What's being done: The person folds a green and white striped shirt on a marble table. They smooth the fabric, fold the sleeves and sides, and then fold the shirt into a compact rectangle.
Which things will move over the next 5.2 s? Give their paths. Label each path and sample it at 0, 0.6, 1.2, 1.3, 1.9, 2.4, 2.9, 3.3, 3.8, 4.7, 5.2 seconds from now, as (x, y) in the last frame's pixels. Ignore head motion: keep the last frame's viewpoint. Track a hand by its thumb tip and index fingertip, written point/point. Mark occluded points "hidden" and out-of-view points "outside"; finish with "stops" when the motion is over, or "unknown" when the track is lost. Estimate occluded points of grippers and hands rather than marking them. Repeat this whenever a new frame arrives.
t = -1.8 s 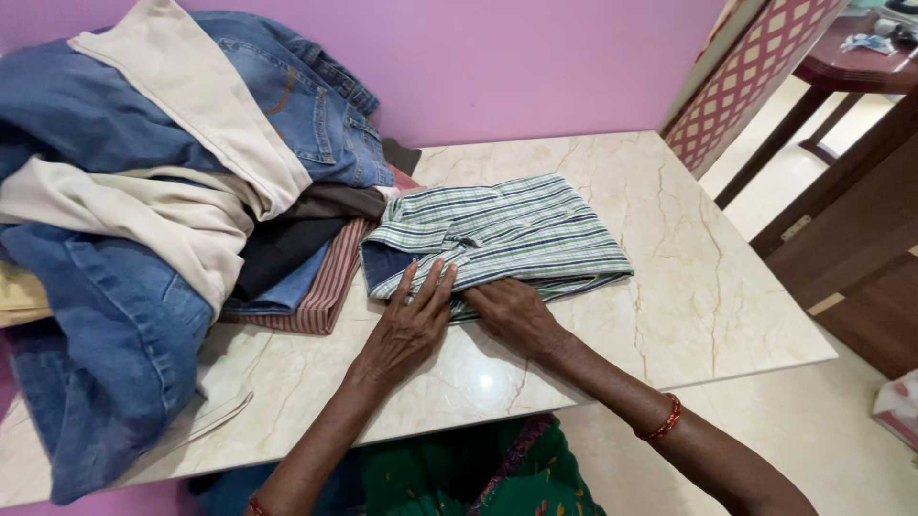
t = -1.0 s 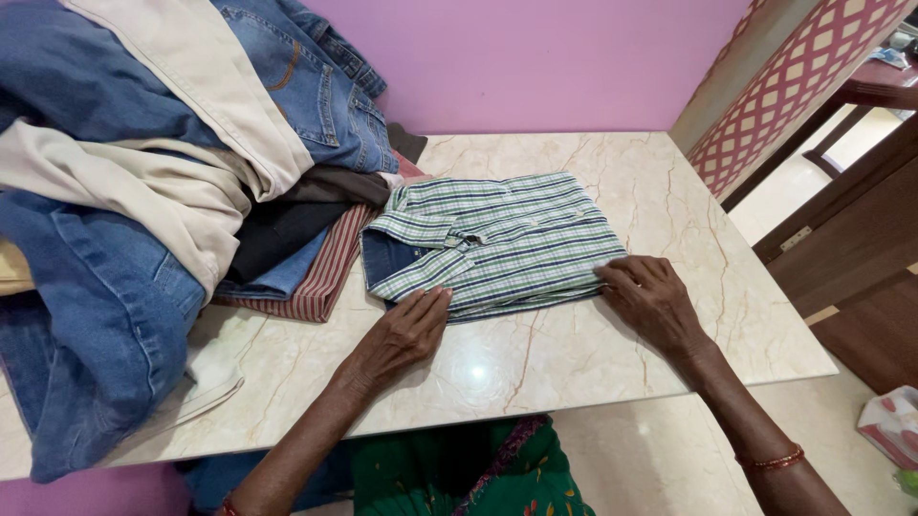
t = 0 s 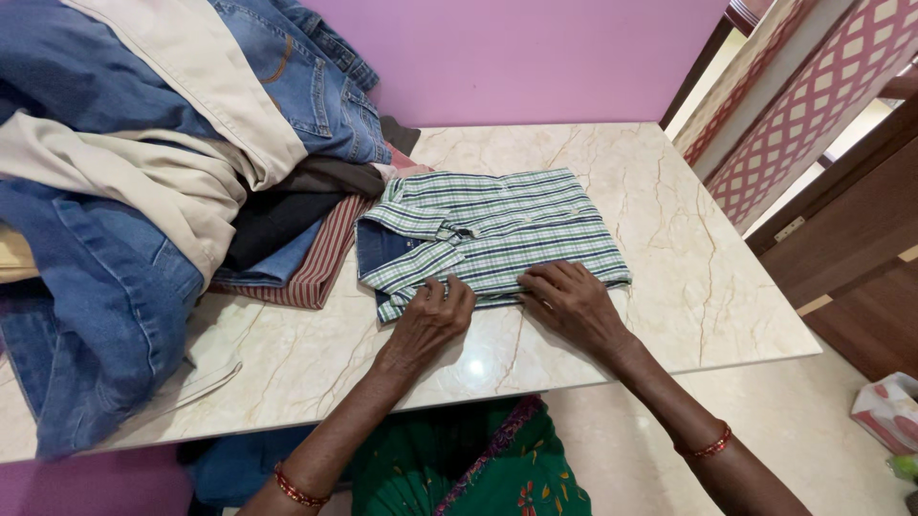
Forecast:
green and white striped shirt: (493, 239) (484, 260) (487, 266) (485, 271) (489, 271) (489, 281) (488, 276) (495, 264) (497, 265) (496, 261) (493, 254)
left hand: (452, 296)/(454, 285) (446, 329)/(447, 322) (473, 250)/(429, 222) (461, 260)/(413, 230) (418, 199)/(407, 203) (401, 213)/(388, 218) (397, 227)/(361, 240) (401, 225)/(361, 239) (403, 219)/(396, 222) (409, 206)/(403, 196) (472, 231)/(431, 194)
right hand: (526, 300)/(526, 282) (609, 317)/(604, 303) (495, 240)/(492, 214) (504, 236)/(507, 209) (524, 200)/(532, 196) (537, 186)/(554, 186) (546, 170)/(550, 157) (556, 159)/(560, 144) (554, 182)/(556, 177) (554, 187)/(558, 184) (484, 225)/(487, 194)

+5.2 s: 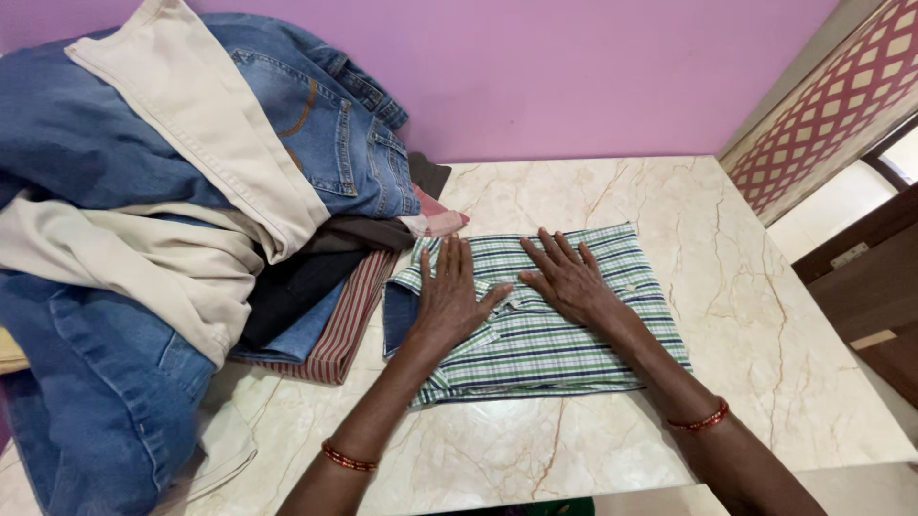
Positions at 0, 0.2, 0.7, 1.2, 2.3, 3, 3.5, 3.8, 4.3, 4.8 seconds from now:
green and white striped shirt: (534, 310) (524, 311) (535, 302) (533, 318) (591, 334) (534, 315) stops
left hand: (512, 287)/(465, 239) (501, 286)/(451, 237) (532, 321)/(497, 269) (494, 332)/(458, 285) (494, 247)/(483, 224) (556, 350)/(531, 300) (501, 259)/(471, 229) (475, 210)/(454, 206) (479, 216)/(459, 187) (471, 202)/(461, 206)
right hand: (524, 277)/(527, 238) (545, 269)/(555, 234) (534, 330)/(540, 285) (644, 336)/(667, 298) (635, 456)/(646, 434) (597, 294)/(592, 278) (583, 214)/(592, 221) (582, 217)/(583, 223) (582, 219)/(581, 211) (585, 221)/(583, 209)

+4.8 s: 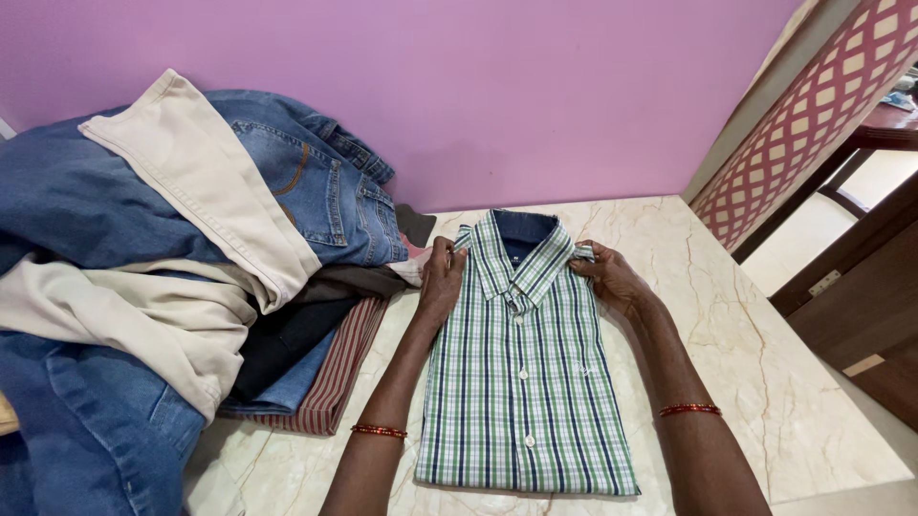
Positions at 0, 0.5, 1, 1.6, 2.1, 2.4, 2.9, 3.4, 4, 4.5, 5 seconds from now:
left hand: (461, 251)/(452, 256) (458, 252)/(448, 253) (461, 251)/(451, 252) (548, 363)/(512, 320) (542, 365)/(509, 319) (538, 367)/(506, 322) (514, 408)/(482, 358) (459, 468)/(433, 433) (429, 455)/(412, 450) (431, 466)/(422, 466) (429, 477)/(418, 479)
right hand: (570, 264)/(568, 252) (567, 253)/(571, 251) (574, 249)/(577, 251) (563, 307)/(526, 269) (532, 245)/(520, 227) (454, 260)/(465, 242) (447, 262)/(456, 248) (430, 260)/(433, 251) (446, 280)/(436, 263) (463, 276)/(436, 290) (453, 279)/(448, 274)

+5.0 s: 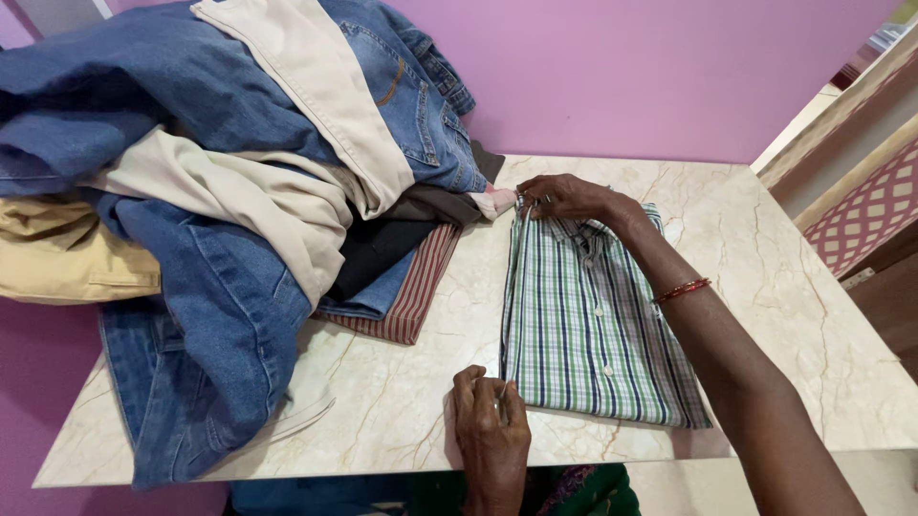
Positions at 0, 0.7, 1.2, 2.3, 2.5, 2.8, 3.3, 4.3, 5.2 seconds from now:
green and white striped shirt: (597, 304) (596, 298) (598, 295) (566, 291) (561, 287) (560, 289) (570, 288) (570, 286) (575, 301)
left hand: (512, 390)/(502, 390) (590, 375)/(546, 324) (550, 350)/(505, 315) (569, 420)/(573, 394) (562, 425)/(568, 399) (581, 435)/(573, 408) (523, 412)/(526, 407) (542, 391)/(550, 383) (557, 413)/(544, 401)
right hand: (531, 219)/(524, 215) (559, 337)/(558, 294) (668, 223)/(658, 241) (683, 241)/(676, 249) (674, 242)/(674, 237) (672, 249)/(682, 249) (699, 269)/(712, 254) (673, 309)/(665, 292) (700, 263)/(698, 235)

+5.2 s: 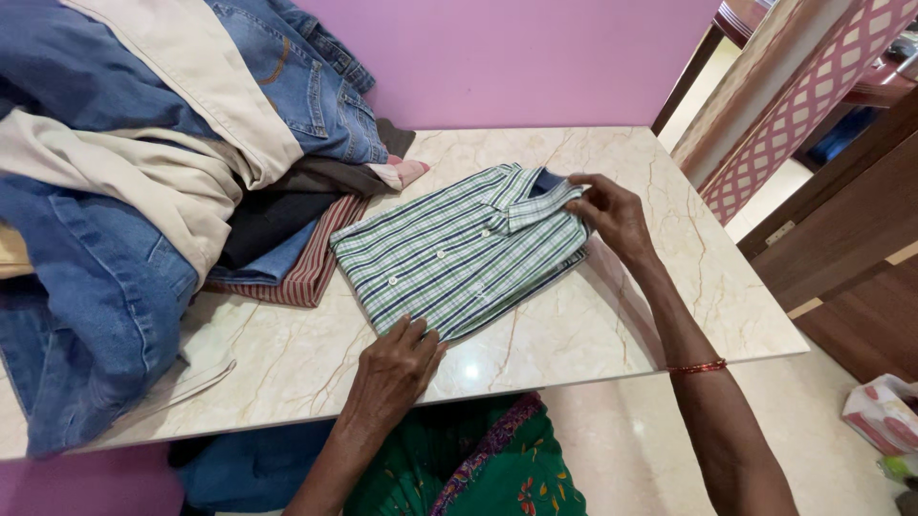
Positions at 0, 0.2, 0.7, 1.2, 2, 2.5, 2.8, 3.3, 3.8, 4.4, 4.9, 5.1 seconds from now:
green and white striped shirt: (458, 248) (457, 245) (458, 245) (454, 253) (462, 260) (466, 265) (476, 262) (484, 267) (480, 258) (466, 242) (482, 224) (480, 225)
left hand: (442, 348)/(431, 339) (440, 354)/(433, 332) (442, 350)/(437, 332) (438, 307)/(419, 291) (426, 254)/(395, 230) (443, 252)/(417, 226) (440, 252)/(409, 225) (430, 248)/(380, 219) (410, 246)/(382, 222) (408, 247)/(370, 229) (408, 292)/(385, 269) (408, 301)/(395, 289)
right hand: (570, 205)/(568, 181) (559, 217)/(560, 198) (574, 256)/(571, 244) (581, 220)/(569, 211) (518, 166)/(544, 168) (517, 177)/(530, 175) (539, 185)/(553, 176) (472, 220)/(475, 194) (491, 225)/(493, 210) (540, 226)/(542, 196) (537, 206)/(555, 184) (560, 288)/(569, 275)

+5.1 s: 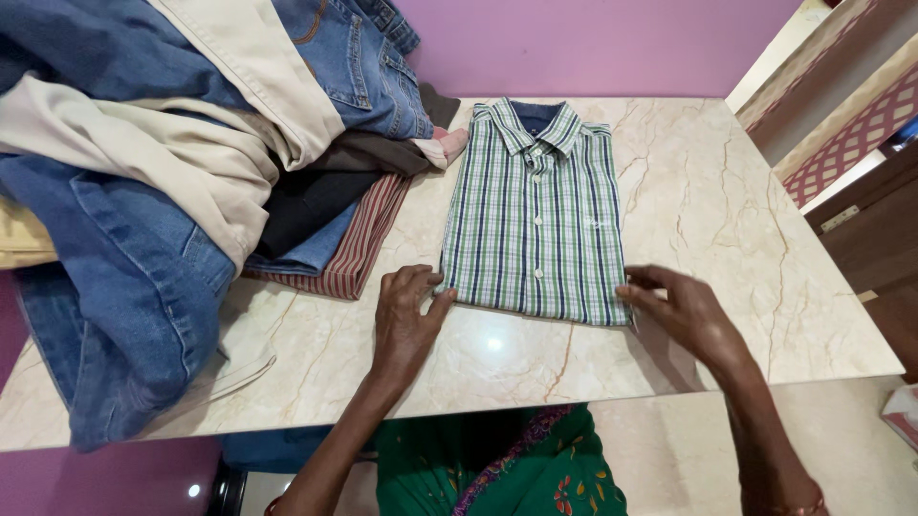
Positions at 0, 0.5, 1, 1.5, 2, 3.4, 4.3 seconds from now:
green and white striped shirt: (535, 212) (542, 218) (540, 223) (544, 215) (537, 208) (522, 198) (525, 201)
left hand: (452, 294)/(438, 279) (455, 287)/(443, 282) (460, 281)/(456, 279) (473, 285)/(450, 250) (608, 329)/(618, 287) (567, 311)/(558, 269) (442, 281)/(437, 272)
right hand: (621, 289)/(629, 272) (618, 327)/(632, 316) (621, 315)/(625, 311) (622, 304)/(621, 309) (606, 205)/(622, 233) (500, 173)/(495, 160) (481, 121)/(476, 122)

